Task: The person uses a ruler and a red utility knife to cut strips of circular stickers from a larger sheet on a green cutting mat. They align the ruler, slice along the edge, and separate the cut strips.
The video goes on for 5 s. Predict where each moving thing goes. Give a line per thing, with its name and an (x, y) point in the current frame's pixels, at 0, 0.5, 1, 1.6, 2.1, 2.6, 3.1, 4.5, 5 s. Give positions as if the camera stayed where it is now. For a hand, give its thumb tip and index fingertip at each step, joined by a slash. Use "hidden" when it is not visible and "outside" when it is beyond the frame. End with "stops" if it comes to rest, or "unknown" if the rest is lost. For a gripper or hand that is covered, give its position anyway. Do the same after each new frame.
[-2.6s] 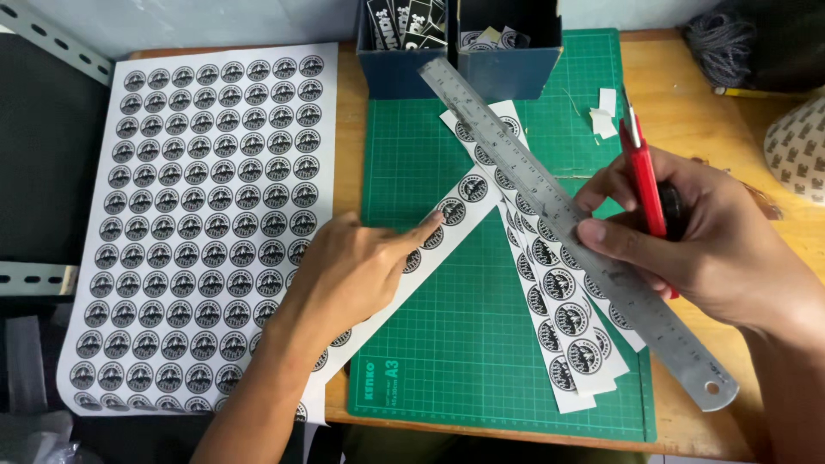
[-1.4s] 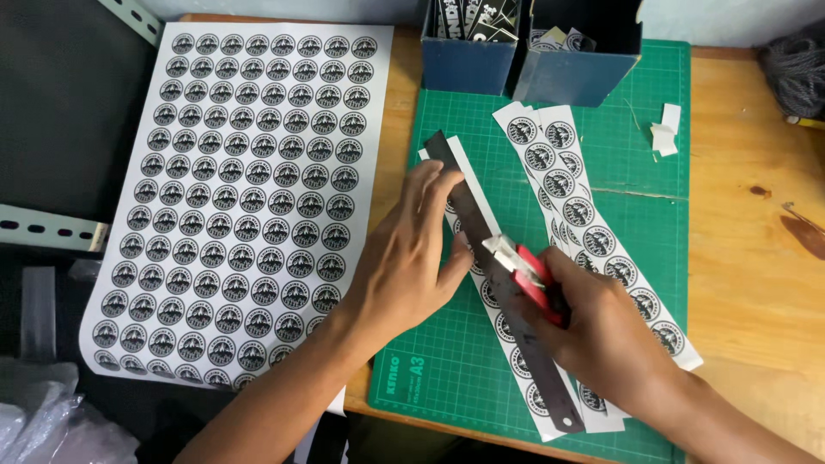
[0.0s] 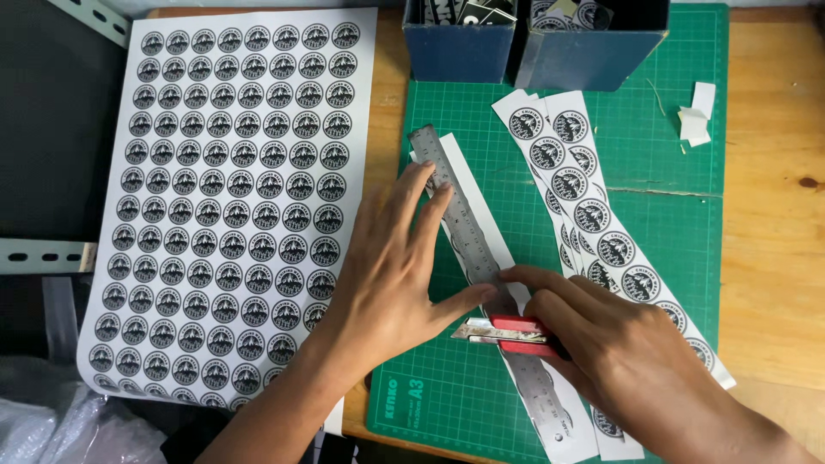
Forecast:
steel ruler: (492, 286) (493, 293) (505, 272) (508, 264) (527, 278) (654, 290) (664, 253) (566, 274) (538, 274)
red utility knife: (516, 335) (517, 334) (538, 289) (535, 289) (563, 273) (758, 242) (785, 226) (563, 290) (571, 296)
strip of round stickers: (505, 286) (505, 286) (505, 286) (505, 286) (501, 297) (481, 304) (432, 276) (486, 267) (492, 272)
left hand: (496, 290)/(447, 187) (501, 298)/(451, 197) (482, 253)/(430, 155) (475, 235)/(421, 138) (473, 244)/(418, 141) (499, 329)/(487, 264) (453, 271)/(466, 204) (478, 279)/(454, 231) (481, 281)/(460, 219)
right hand: (521, 340)/(525, 318) (522, 342)/(531, 325) (528, 319)/(558, 294) (532, 321)/(575, 315) (550, 323)/(580, 302) (670, 306)/(733, 283) (681, 278)/(752, 259) (596, 331)/(593, 315) (552, 333)/(586, 338)

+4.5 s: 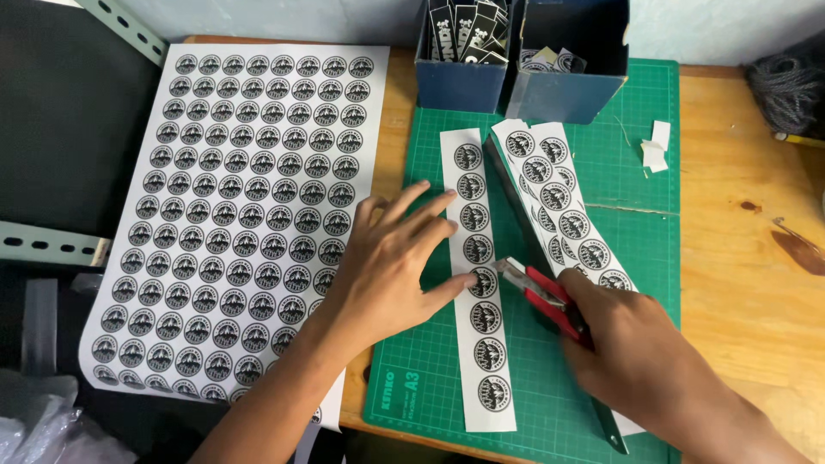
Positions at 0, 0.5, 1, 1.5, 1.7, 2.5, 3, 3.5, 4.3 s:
steel ruler: (550, 284) (526, 281) (467, 287) (460, 282) (460, 269) stops
red utility knife: (548, 298) (555, 300) (504, 326) (504, 319) (503, 316) (508, 316) (534, 296) (527, 296) (526, 298)
left hand: (473, 282)/(452, 238) (475, 283)/(458, 227) (475, 276)/(449, 189) (473, 280)/(448, 183) (471, 264)/(447, 178) (475, 311)/(449, 184) (481, 329)/(449, 185) stops
right hand: (577, 335)/(574, 320) (538, 334)/(568, 337) (489, 349)/(510, 330) (495, 332)/(521, 313) (497, 332)/(524, 312) (499, 332)/(528, 315) (520, 319)/(515, 234) (517, 325)/(507, 239) (518, 322)/(508, 238)

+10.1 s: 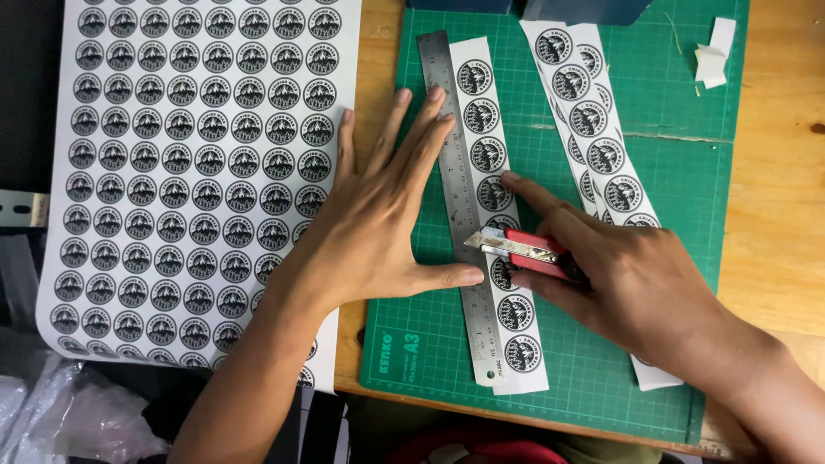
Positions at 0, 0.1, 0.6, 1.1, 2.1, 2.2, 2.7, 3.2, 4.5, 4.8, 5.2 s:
right hand: (519, 275)/(513, 176) (519, 276)/(513, 176) (519, 276)/(515, 176) (518, 275)/(514, 174) (515, 277)/(516, 178) (509, 283)/(517, 184) (498, 291)/(511, 177) (496, 292)/(512, 177) (497, 290)/(515, 191) (500, 293)/(514, 183) (502, 292)/(522, 216)

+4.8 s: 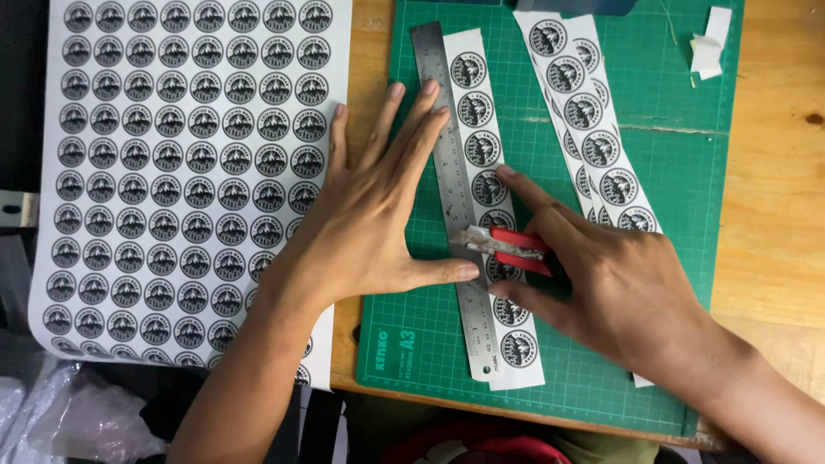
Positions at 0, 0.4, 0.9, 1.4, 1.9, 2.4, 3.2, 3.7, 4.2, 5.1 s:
red utility knife: (512, 247) (514, 249) (513, 249) (515, 248) (542, 238) (538, 252) (511, 275) stops
right hand: (495, 289)/(509, 178) (498, 288)/(518, 211) (497, 287)/(517, 201) (499, 285)/(518, 200) (534, 256)/(534, 169) (543, 272)/(540, 240) (508, 287)/(522, 271) (508, 287)/(523, 268) (509, 288)/(529, 272) (507, 288)/(521, 266)

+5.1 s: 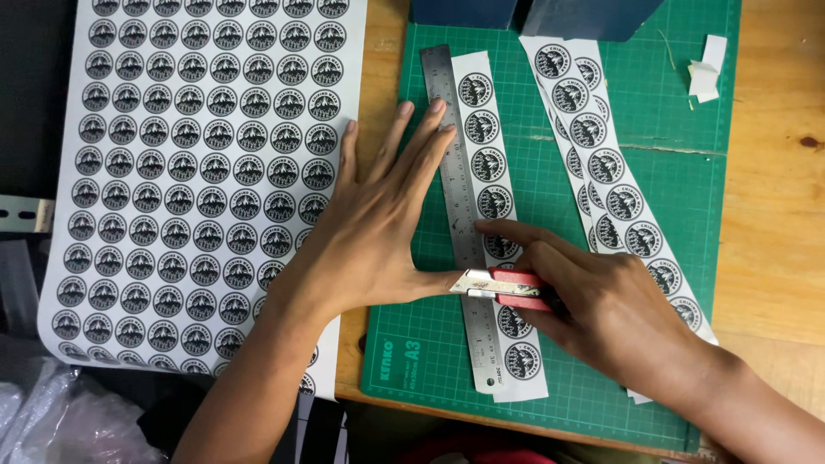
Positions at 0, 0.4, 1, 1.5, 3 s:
red utility knife: (512, 289) (510, 288) (508, 288) (535, 268) (510, 263)
right hand: (509, 301)/(522, 280) (512, 299)/(532, 286) (514, 298)/(524, 278) (530, 287)/(536, 261) (497, 288)/(519, 261)

